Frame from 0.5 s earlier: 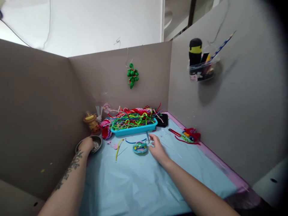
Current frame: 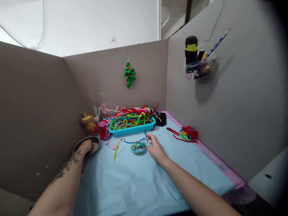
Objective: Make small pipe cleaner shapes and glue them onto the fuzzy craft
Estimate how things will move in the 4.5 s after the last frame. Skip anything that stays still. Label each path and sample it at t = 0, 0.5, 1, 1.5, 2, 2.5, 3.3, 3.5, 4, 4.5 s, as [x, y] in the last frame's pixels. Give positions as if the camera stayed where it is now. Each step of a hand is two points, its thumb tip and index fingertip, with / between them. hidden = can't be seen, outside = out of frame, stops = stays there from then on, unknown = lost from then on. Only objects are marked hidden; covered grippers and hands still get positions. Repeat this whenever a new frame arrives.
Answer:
right hand: [150, 147]/[146, 135] [149, 147]/[146, 136] [148, 146]/[145, 137] [147, 145]/[145, 138] [146, 145]/[145, 138] [146, 145]/[145, 138] [145, 144]/[144, 140] [145, 144]/[143, 141] [145, 144]/[143, 142] [144, 144]/[142, 144]

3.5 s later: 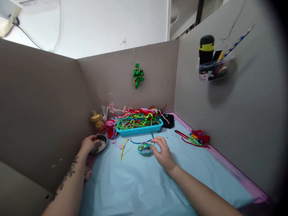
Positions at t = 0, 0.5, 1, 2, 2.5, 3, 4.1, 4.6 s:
right hand: [153, 145]/[151, 142] [153, 144]/[151, 143] [152, 145]/[150, 144] [151, 146]/[150, 146] [150, 146]/[149, 146] [159, 142]/[153, 143] [164, 144]/[158, 142] [164, 145]/[159, 144]

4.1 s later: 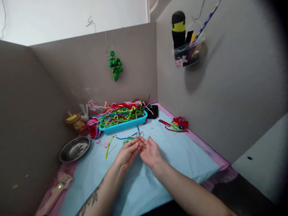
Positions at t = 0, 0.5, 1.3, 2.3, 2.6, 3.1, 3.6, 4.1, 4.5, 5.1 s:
bunch of small white beads: hidden [134, 148] [142, 148] [136, 152] [137, 154] [140, 157] [140, 157] [139, 157] [141, 156] [143, 156]
left hand: [139, 144]/[138, 140] [131, 140]/[134, 137] [69, 145]/[71, 142] [113, 145]/[115, 144] [136, 157]/[136, 155] [83, 151]/[86, 150] unknown
right hand: [147, 137]/[141, 137] [147, 138]/[142, 139] [145, 140]/[139, 139] [138, 145]/[133, 144] [137, 147]/[134, 147] [137, 147]/[134, 146] [137, 147]/[134, 147] [137, 148]/[133, 147] [138, 145]/[135, 145] [146, 141]/[135, 142]

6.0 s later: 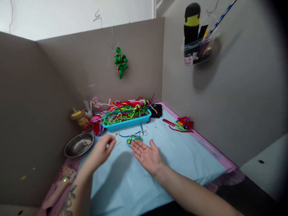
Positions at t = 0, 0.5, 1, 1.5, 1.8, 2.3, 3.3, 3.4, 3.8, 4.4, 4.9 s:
bunch of small white beads: [147, 155] [147, 153] [134, 151] [122, 149] [120, 150] hidden hidden hidden hidden hidden hidden
left hand: [115, 142]/[114, 144] [107, 136]/[109, 136] [122, 141]/[129, 136] [119, 140]/[120, 135] [122, 143]/[123, 137] [125, 142]/[126, 140] [125, 142]/[126, 147] [125, 142]/[125, 145] [126, 143]/[127, 143] [125, 144]/[126, 146] [125, 144]/[126, 148]
right hand: [149, 139]/[136, 141] [149, 138]/[138, 138] [130, 135]/[124, 135] [119, 129]/[113, 127] [127, 137]/[126, 135] [128, 141]/[126, 141] [129, 143]/[127, 145] [129, 142]/[128, 144] [127, 142]/[129, 145] [128, 144]/[126, 147] [128, 145]/[125, 148]

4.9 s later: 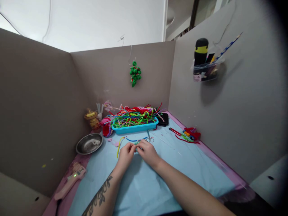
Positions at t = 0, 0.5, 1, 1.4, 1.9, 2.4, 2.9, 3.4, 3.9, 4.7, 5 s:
left hand: [135, 146]/[135, 150] [137, 145]/[136, 151] [136, 145]/[136, 148] [136, 145]/[137, 152] [135, 144]/[135, 151] [130, 140]/[132, 145] [131, 142]/[129, 145] [135, 144]/[135, 150] [127, 142]/[134, 141] [128, 142]/[136, 141] [129, 142]/[137, 142]
right hand: [138, 147]/[135, 150] [139, 147]/[137, 150] [140, 146]/[138, 149] [138, 147]/[137, 152] [138, 147]/[137, 152] [140, 146]/[139, 148] [139, 144]/[138, 148] [136, 147]/[134, 149] [143, 140]/[144, 144] [135, 152]/[132, 153] [136, 152]/[133, 154]

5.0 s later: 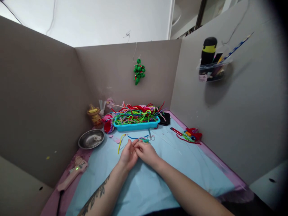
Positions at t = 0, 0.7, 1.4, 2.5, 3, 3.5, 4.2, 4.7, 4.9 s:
left hand: [131, 139]/[138, 140] [139, 144]/[138, 145] [139, 143]/[138, 146] [138, 142]/[137, 148] [138, 142]/[136, 147] [138, 142]/[136, 148] [137, 141]/[136, 145] [138, 142]/[136, 148] [137, 143]/[136, 149]
right hand: [137, 149]/[135, 151] [140, 144]/[138, 145] [140, 144]/[138, 145] [139, 145]/[137, 147] [139, 145]/[137, 147] [139, 146]/[137, 147] [140, 145]/[137, 145] [139, 145]/[136, 147] [139, 146]/[137, 149]

